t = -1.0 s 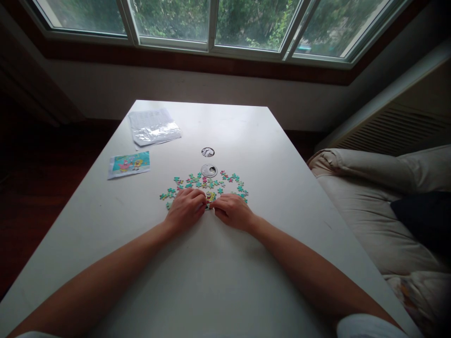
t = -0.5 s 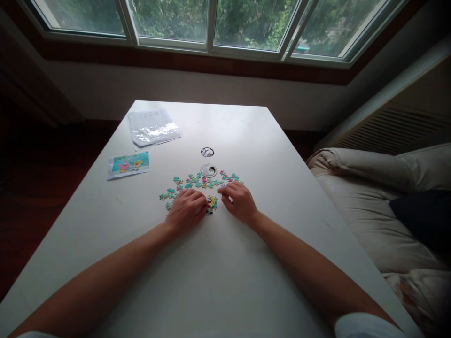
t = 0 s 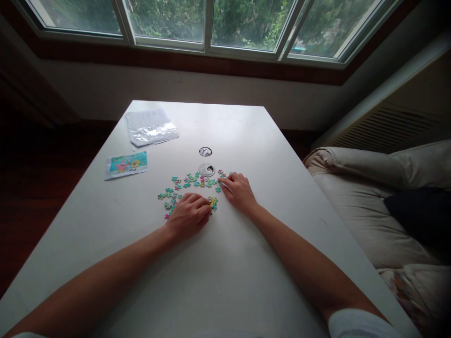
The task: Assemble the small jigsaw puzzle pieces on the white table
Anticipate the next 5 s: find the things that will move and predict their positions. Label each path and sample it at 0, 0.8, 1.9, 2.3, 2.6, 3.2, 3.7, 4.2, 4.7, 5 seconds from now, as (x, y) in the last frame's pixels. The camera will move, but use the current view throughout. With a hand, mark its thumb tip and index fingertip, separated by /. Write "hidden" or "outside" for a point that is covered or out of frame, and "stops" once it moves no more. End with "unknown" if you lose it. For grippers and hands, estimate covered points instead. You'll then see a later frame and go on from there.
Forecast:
joined yellow cartoon puzzle section: (212, 204) (215, 210) (214, 215) (214, 215) (214, 215) (214, 215) (214, 215) (214, 215) (214, 215) (216, 213)
small teal jigsaw piece: (161, 196) (161, 196) (161, 196) (165, 194) (165, 197) (177, 196) (203, 199) (208, 202) (208, 200) (212, 197)
left hand: (210, 212)/(212, 212) (219, 236)/(220, 229) (161, 195)/(160, 195) (162, 195)/(164, 195) (161, 199)/(160, 198) (179, 193)/(178, 198) (203, 197)/(200, 203) (205, 201)/(206, 205) (204, 198)/(203, 202) (213, 221)/(211, 223)
right hand: (223, 186)/(219, 180) (223, 186)/(221, 182) (224, 187)/(221, 183) (224, 187)/(221, 183) (224, 187)/(221, 183) (224, 187)/(221, 183) (216, 194)/(214, 196) (210, 201)/(211, 202) (211, 203)/(206, 197) (216, 197)/(213, 196)

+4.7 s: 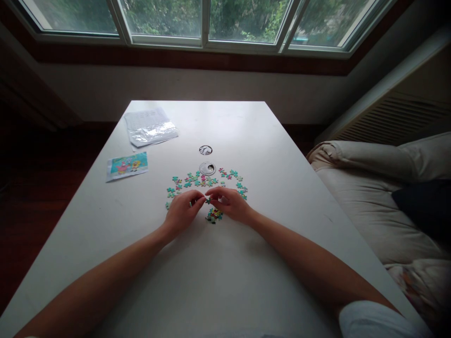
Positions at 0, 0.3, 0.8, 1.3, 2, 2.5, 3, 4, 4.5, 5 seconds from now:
joined yellow cartoon puzzle section: (214, 215) (218, 212) (217, 208) (217, 208) (217, 208) (216, 204) (215, 205) (213, 203) stops
bunch of teal and pink jigsaw pieces: (173, 196) (173, 196) (173, 196) (173, 196) (173, 196) (173, 196) (173, 196) (173, 196) (184, 194) (180, 184)
left hand: (204, 198)/(204, 202) (214, 221)/(213, 223) (219, 234)/(221, 231) (218, 234)/(221, 230) (218, 234)/(221, 230) (216, 232)/(220, 227) (216, 231)/(219, 226) (215, 229)/(221, 222) (199, 202)/(198, 186) (197, 190)/(191, 172)
right hand: (212, 203)/(207, 197) (216, 197)/(214, 195) (215, 199)/(214, 199) (216, 199)/(214, 200) (213, 201)/(214, 200) (219, 195)/(213, 199) (218, 199)/(213, 203) (224, 192)/(217, 194) (228, 185)/(229, 170) (218, 188)/(219, 168)

